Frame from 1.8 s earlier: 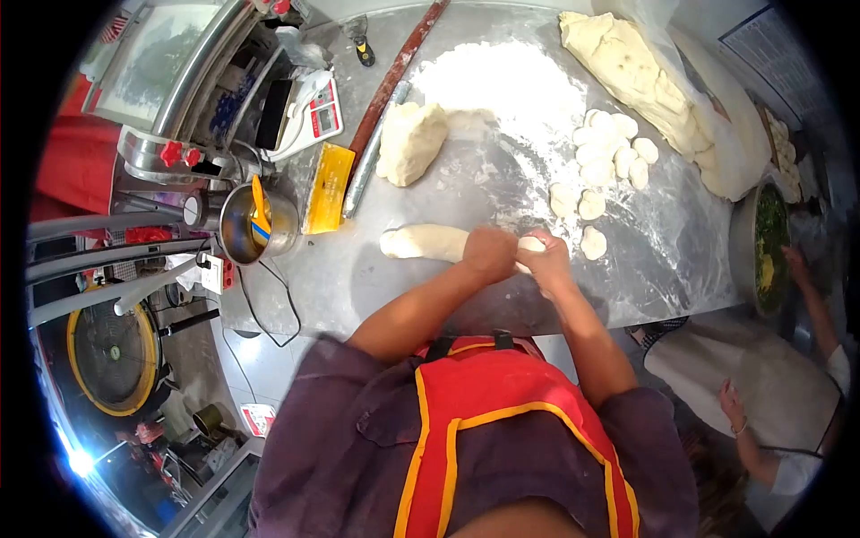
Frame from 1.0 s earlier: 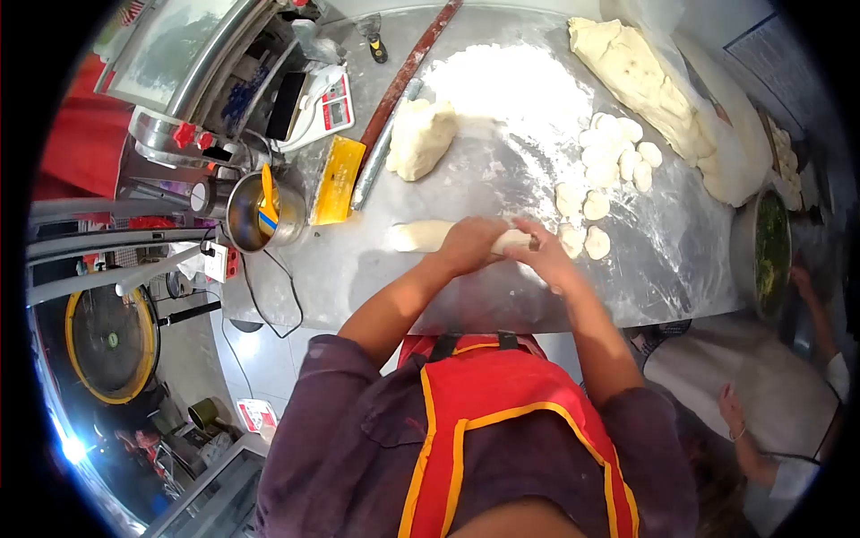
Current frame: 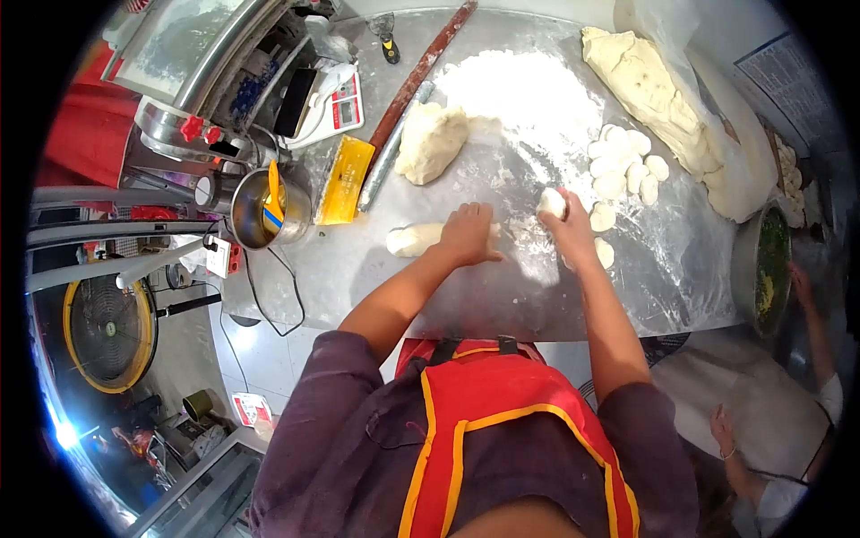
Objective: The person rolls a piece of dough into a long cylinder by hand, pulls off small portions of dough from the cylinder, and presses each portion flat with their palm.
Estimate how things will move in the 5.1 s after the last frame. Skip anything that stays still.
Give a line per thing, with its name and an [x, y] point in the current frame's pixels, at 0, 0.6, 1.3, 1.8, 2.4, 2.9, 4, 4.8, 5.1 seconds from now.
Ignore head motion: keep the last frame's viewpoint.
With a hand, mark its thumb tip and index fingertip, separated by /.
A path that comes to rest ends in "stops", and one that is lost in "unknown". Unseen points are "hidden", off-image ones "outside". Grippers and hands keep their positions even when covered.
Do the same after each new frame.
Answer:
long dough cylinder: [430, 239] [444, 244] [431, 243] [445, 245] [425, 249] [454, 225] [419, 258] [434, 236] [453, 238]
small dough portion: hidden hidden [539, 263] [539, 254] [538, 243] stops
small dough portion: hidden hidden hidden hidden [493, 247] [510, 188] [506, 197] stops
small dough portion: hidden hidden hidden hidden hidden hidden [460, 250] [466, 240] [469, 235]
left hand: [499, 250]/[485, 217] [506, 262]/[504, 236] [500, 255]/[486, 234] [473, 263]/[471, 234] [482, 259]/[476, 249] [465, 246]/[453, 205] [460, 257]/[458, 252] [442, 258]/[420, 227] [458, 262]/[447, 232]
right hand: [538, 215]/[546, 196] [496, 252]/[500, 234] [527, 261]/[530, 244] [515, 253]/[532, 224] [480, 251]/[485, 239] [499, 195]/[517, 179] [463, 257]/[465, 247] [473, 239]/[493, 209] [442, 250]/[446, 226]

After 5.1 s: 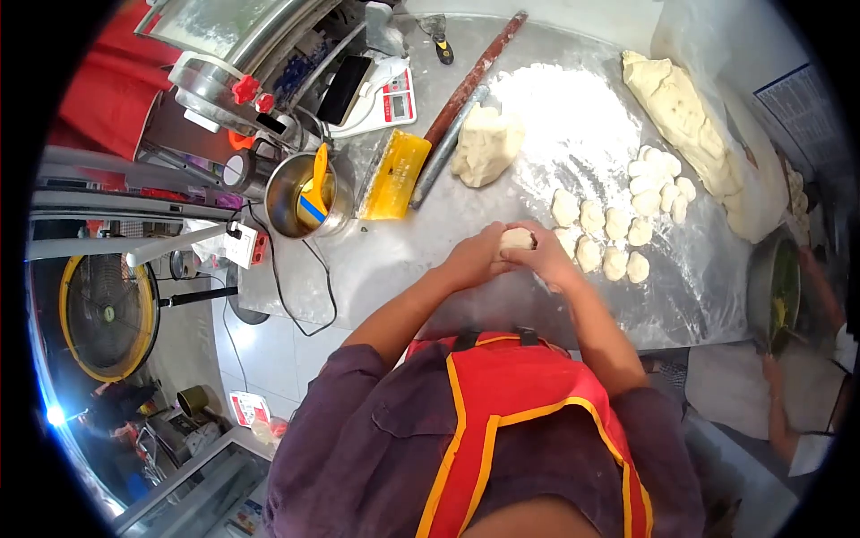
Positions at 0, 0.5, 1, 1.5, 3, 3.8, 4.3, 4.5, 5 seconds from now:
long dough cylinder: [512, 242] [513, 246] [493, 232] [473, 219] [516, 245] [481, 243] [460, 243] hidden hidden
small dough portion: hidden hidden [530, 250] [532, 174] [536, 182] stops
small dough portion: hidden hidden hidden hidden hidden [525, 253] [519, 209] [520, 217] [524, 234]
left hand: [515, 267]/[504, 236] [512, 255]/[505, 247] [504, 250]/[500, 252] [485, 242]/[467, 198] [517, 267]/[513, 248] [502, 267]/[499, 265] [484, 260]/[459, 251] [478, 249]/[466, 260] [488, 237]/[493, 233]
right hand: [503, 254]/[505, 230] [510, 254]/[515, 238] [517, 257]/[518, 243] [523, 191]/[542, 176] [507, 251]/[510, 233] [513, 261]/[514, 251] [512, 221]/[518, 192] [510, 202]/[515, 179] [523, 239]/[524, 217]

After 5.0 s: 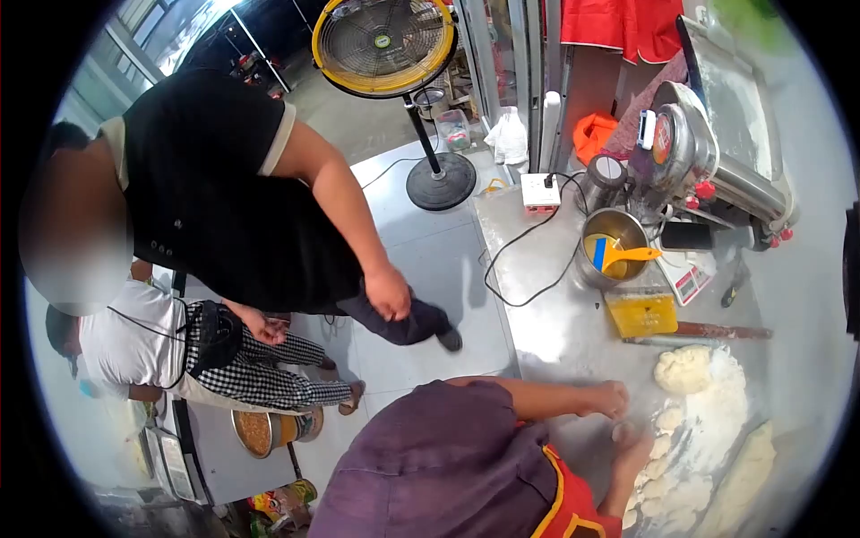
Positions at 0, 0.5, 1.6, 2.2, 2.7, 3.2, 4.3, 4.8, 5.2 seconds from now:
left hand: [626, 402]/[627, 405] [666, 393]/[672, 403] [626, 489]/[618, 498] [607, 502]/[596, 502] [638, 479]/[633, 474] [627, 487]/[621, 487] [607, 491]/[602, 491] [616, 475]/[612, 474] [618, 490]/[613, 492]
right hand: [629, 428]/[643, 421] [650, 423]/[673, 411] [632, 493]/[636, 483] [650, 505]/[650, 502] [658, 490]/[664, 489] [644, 483]/[644, 480] [631, 494]/[635, 488] [626, 484]/[632, 483] [614, 497]/[619, 493]

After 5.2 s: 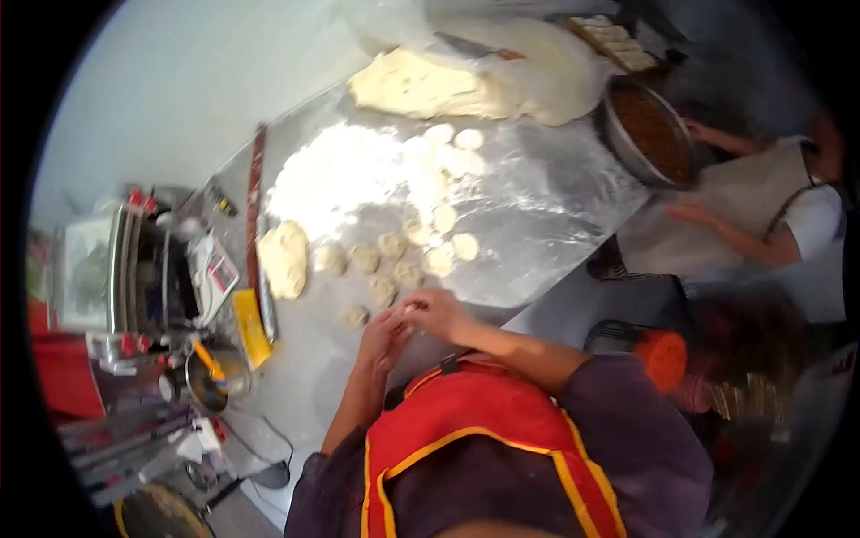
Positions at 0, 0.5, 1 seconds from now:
right hand: [407, 316]/[404, 307] [458, 260]/[456, 255] [472, 235]/[473, 232]

